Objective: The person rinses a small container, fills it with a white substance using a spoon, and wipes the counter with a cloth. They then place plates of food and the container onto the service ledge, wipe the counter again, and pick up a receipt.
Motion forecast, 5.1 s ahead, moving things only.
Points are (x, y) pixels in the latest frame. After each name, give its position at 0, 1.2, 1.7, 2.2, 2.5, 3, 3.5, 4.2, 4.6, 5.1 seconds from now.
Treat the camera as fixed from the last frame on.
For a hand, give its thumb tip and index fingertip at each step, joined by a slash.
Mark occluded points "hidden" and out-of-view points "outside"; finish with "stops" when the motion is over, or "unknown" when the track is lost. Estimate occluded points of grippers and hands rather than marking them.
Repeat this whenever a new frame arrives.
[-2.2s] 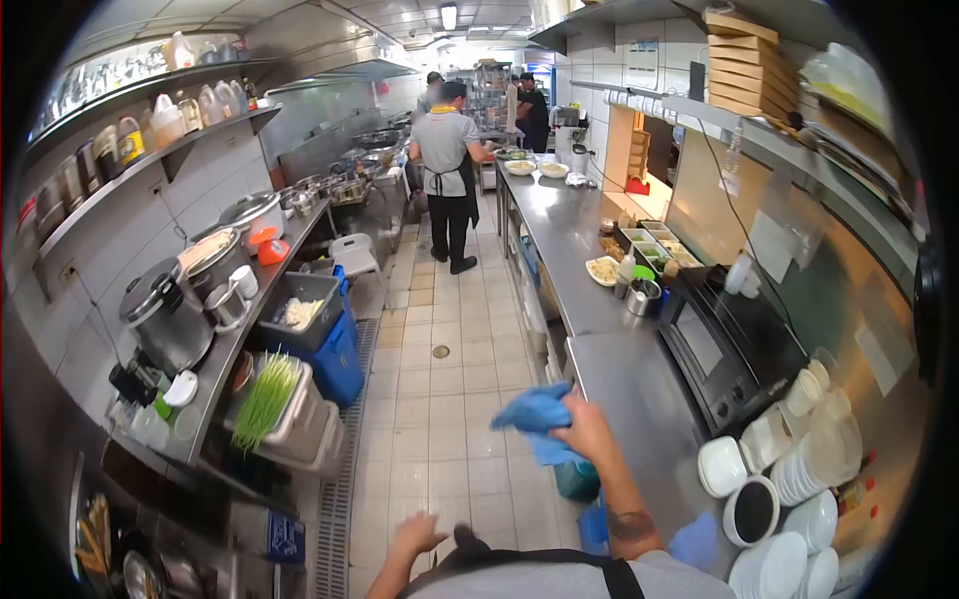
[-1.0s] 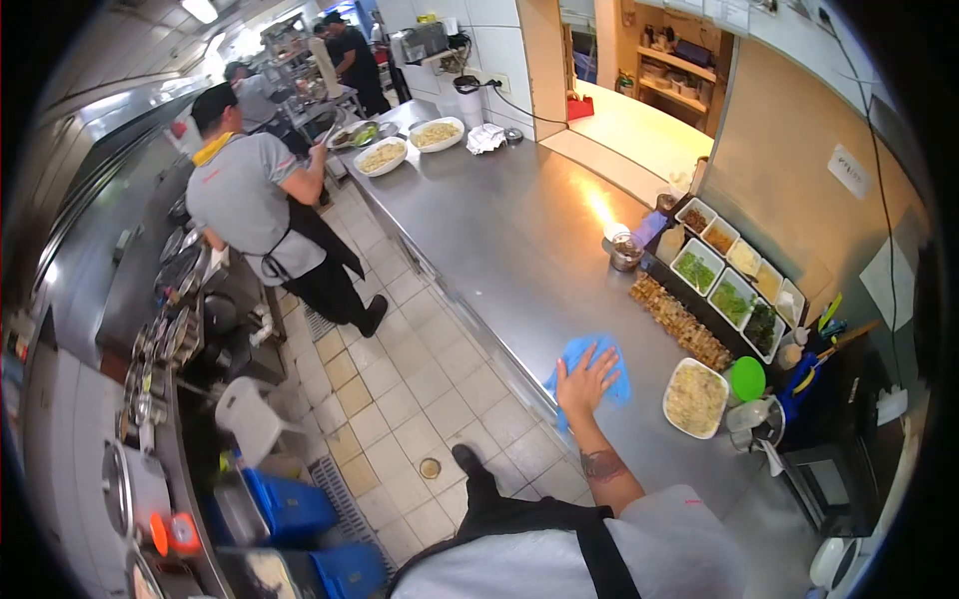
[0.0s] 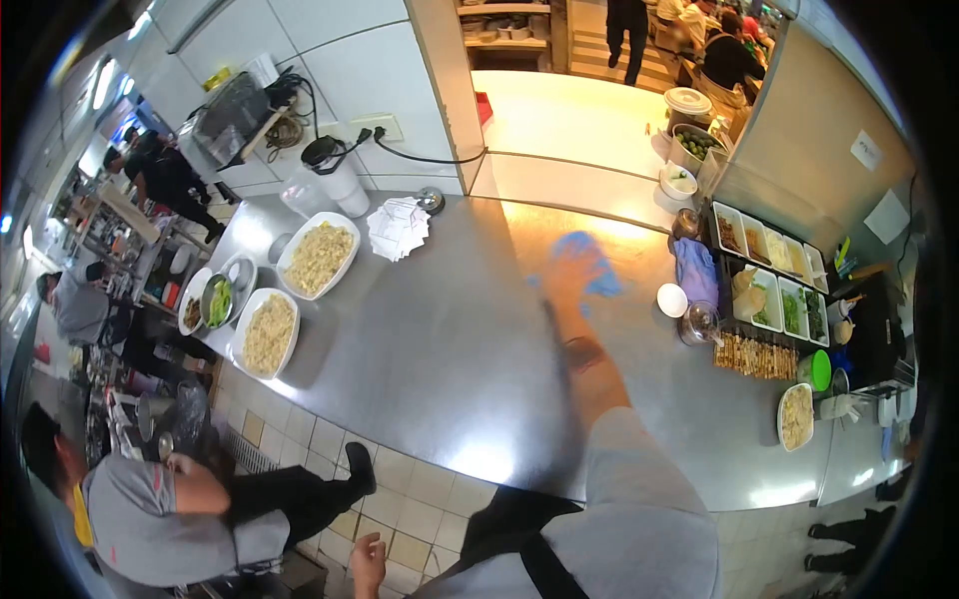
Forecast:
blue cloth: (581, 267) (550, 182) (619, 321) (412, 420) (543, 472) (724, 493) (700, 502) (666, 421) (660, 419) (669, 402)
large square plate of fried rice: (318, 255) (318, 255) (318, 255) (318, 255) (318, 255) (318, 255) (318, 255) (318, 255) (318, 262) (415, 343)
left hand: (381, 543)/(376, 534) (430, 334)/(412, 301) (414, 341)/(393, 309) (413, 368)/(400, 340) (399, 390)/(383, 365) (438, 423)/(417, 405) (394, 400)/(375, 390) (325, 280)/(328, 277) (333, 289)/(320, 295) (383, 381)/(388, 362)
right hand: (545, 262)/(570, 245) (529, 176)/(542, 161) (573, 310)/(609, 302) (397, 448)/(382, 415) (533, 505)/(532, 469) (693, 519)/(736, 478) (711, 498)/(708, 499) (640, 434)/(665, 414) (636, 441)/(662, 413) (657, 413)/(672, 397)

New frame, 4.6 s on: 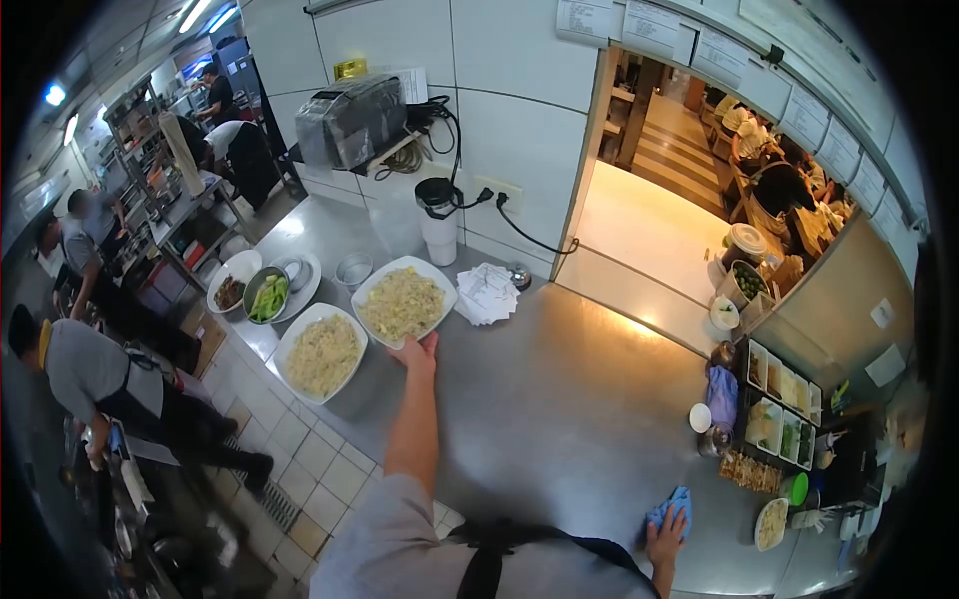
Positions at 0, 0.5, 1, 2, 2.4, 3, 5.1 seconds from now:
blue cloth: (671, 512) (680, 499) (604, 456) (618, 495) (622, 412) (658, 463) (675, 529)
large square plate of fried rice: (403, 302) (493, 413) (549, 450) (561, 455) stops
small round metal bowl: (354, 273) (354, 273) (354, 273) (354, 273) (354, 273) (360, 272) (482, 368)
left hand: (411, 334)/(392, 333) (453, 440)/(457, 423) (502, 447)/(512, 437) (517, 454)/(524, 440) (418, 322)/(422, 324) (358, 282)/(352, 284) unknown
right hand: (649, 527)/(673, 507) (669, 507)/(684, 495) (614, 441)/(602, 447) (617, 485)/(621, 488) (618, 419)/(619, 408) (661, 459)/(668, 451) unknown

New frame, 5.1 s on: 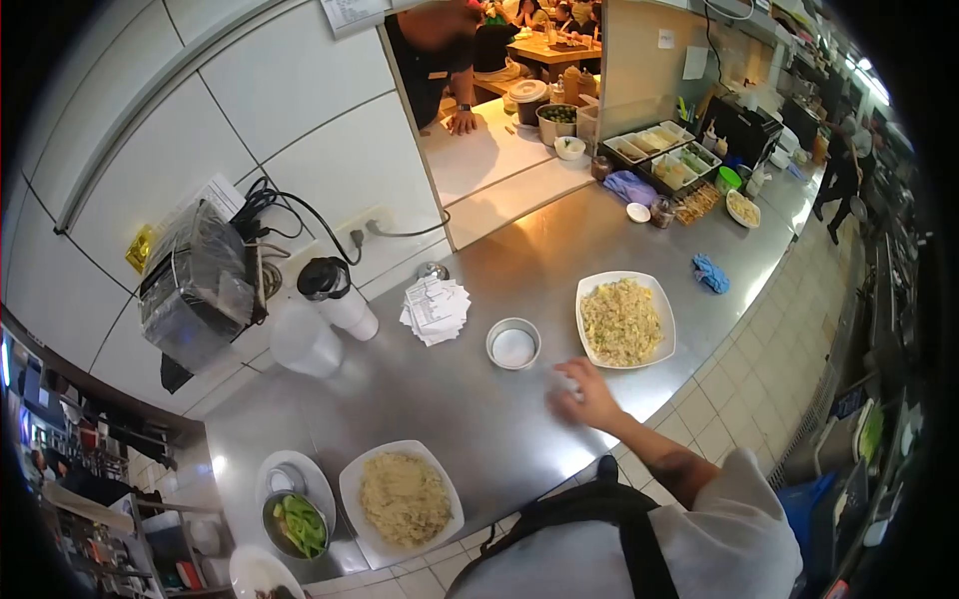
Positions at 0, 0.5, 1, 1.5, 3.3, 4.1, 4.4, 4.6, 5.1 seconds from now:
blue cloth: (710, 274) (710, 274) (710, 274) (710, 274) (710, 274) (710, 274) (703, 272) (672, 267) (586, 273)
small round metal bowl: (512, 344) (550, 399) (721, 390) (776, 446) hidden hidden hidden hidden hidden
round white plate of beef and rice: hidden hidden (544, 417) hidden (479, 386) stops

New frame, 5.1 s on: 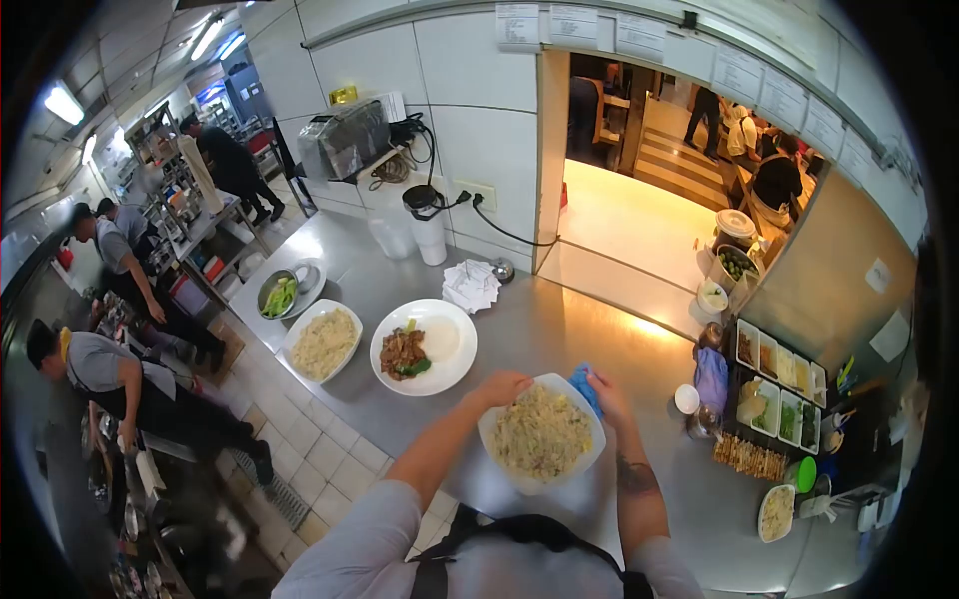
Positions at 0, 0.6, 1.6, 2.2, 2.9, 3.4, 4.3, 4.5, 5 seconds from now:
blue cloth: (586, 386) (624, 458) (637, 467) (724, 566) (712, 550) (708, 511) (706, 517) (705, 516) (711, 524)
large square plate of fried rice: (541, 434) (559, 426) (577, 360) stops
round white plate of beef and rice: (424, 347) (424, 347) (424, 376) (597, 513) (663, 510) (653, 520) stops
left hand: (531, 382)/(531, 384) (521, 387)/(523, 383) (415, 423)/(420, 417) (553, 548)/(557, 541) (621, 542)/(625, 536) (614, 492)/(611, 495) stops
right hand: (589, 376)/(581, 373) (624, 447)/(610, 436) (656, 464)/(649, 476) (757, 538)/(764, 545) (707, 523)/(705, 516) (719, 498)/(725, 497) (703, 524)/(709, 519) (696, 533)/(705, 526) (729, 525)/(740, 524)

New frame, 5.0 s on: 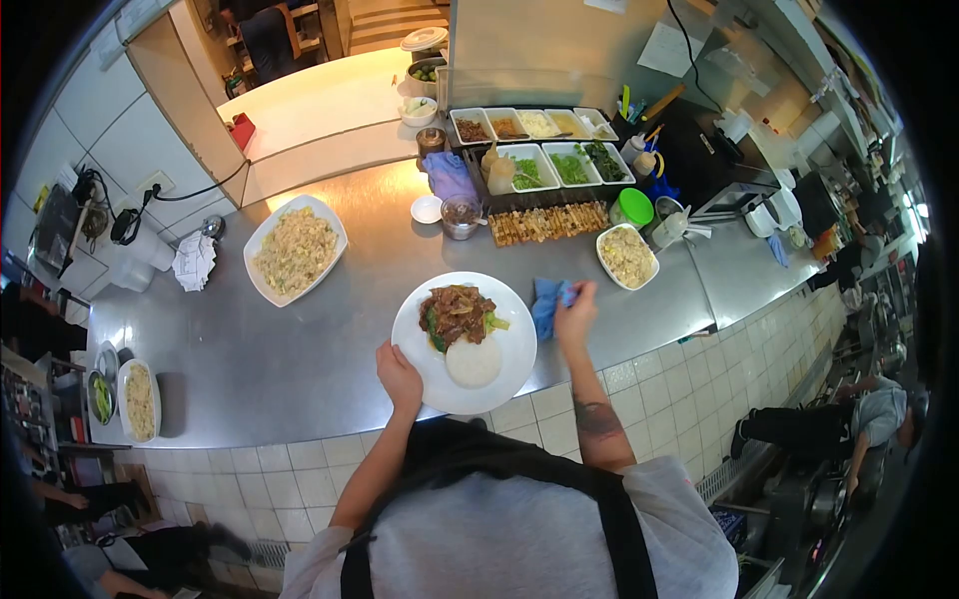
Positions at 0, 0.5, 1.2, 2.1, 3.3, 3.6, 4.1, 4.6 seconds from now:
blue cloth: (550, 305) (550, 323) (558, 313) (544, 328) (537, 279) (524, 279) (541, 280) (562, 345)
round white plate of beef and rice: (463, 341) (466, 342) (462, 341) (471, 347) (478, 348) (477, 347) (479, 347) (477, 328)
left hand: (394, 346)/(397, 339) (396, 346)/(398, 340) (395, 347)/(398, 340) (403, 343)/(404, 343) (447, 289)/(447, 288) (447, 290)/(446, 289) (448, 290)/(446, 289) (418, 286)/(417, 286)
right hand: (561, 297)/(573, 289) (560, 322)/(561, 320) (512, 316)/(522, 299) (539, 299)/(543, 300) (481, 300)/(475, 295) (479, 310)/(479, 311) (533, 315)/(532, 315) (560, 343)/(554, 338)

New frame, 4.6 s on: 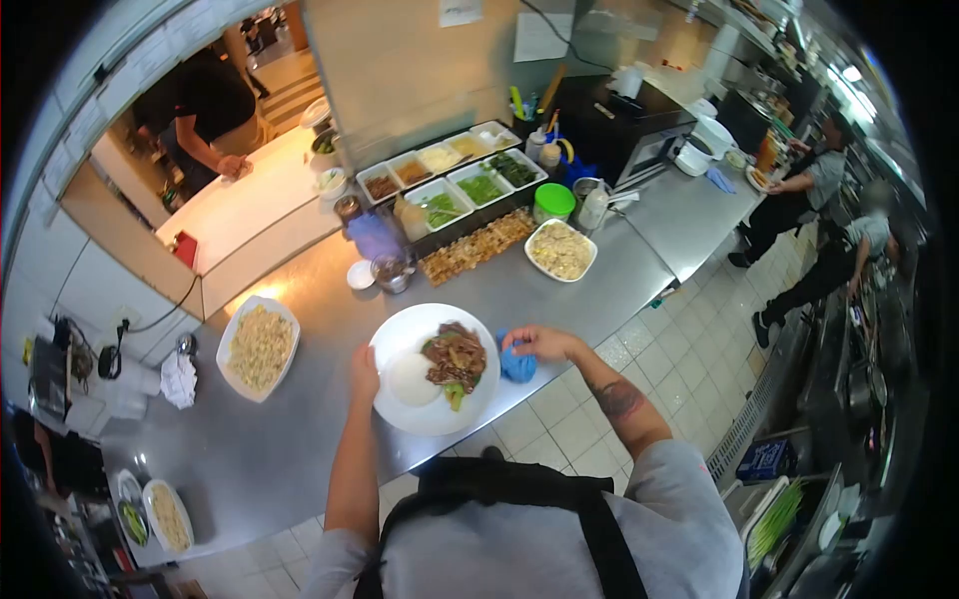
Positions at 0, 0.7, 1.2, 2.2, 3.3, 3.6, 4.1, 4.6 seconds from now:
blue cloth: (517, 358) (557, 309) (572, 309) stops
round white plate of beef and rice: (433, 368) (437, 341) (464, 314) stops
small square dish of fried rolls: (758, 180) (758, 180) (758, 180) (758, 180) (740, 202) (742, 209) (751, 224) (730, 293)
purple cloth: (721, 180) (721, 180) (721, 180) (721, 180) (721, 180) (721, 180) (722, 223) (728, 208)
left hand: (371, 348)/(371, 347) (378, 366)/(376, 369) (551, 294)/(538, 300) (658, 216)/(651, 227) (751, 196)/(743, 198) (746, 214)/(740, 214) (751, 252)/(741, 253) (739, 321)/(728, 319)
right hand: (513, 356)/(506, 354) (565, 325)/(554, 311) (697, 339)/(700, 320) (767, 198)/(765, 198) (753, 181)/(753, 188) (734, 174)/(729, 175) (726, 232)/(719, 225) (722, 205)/(718, 196)

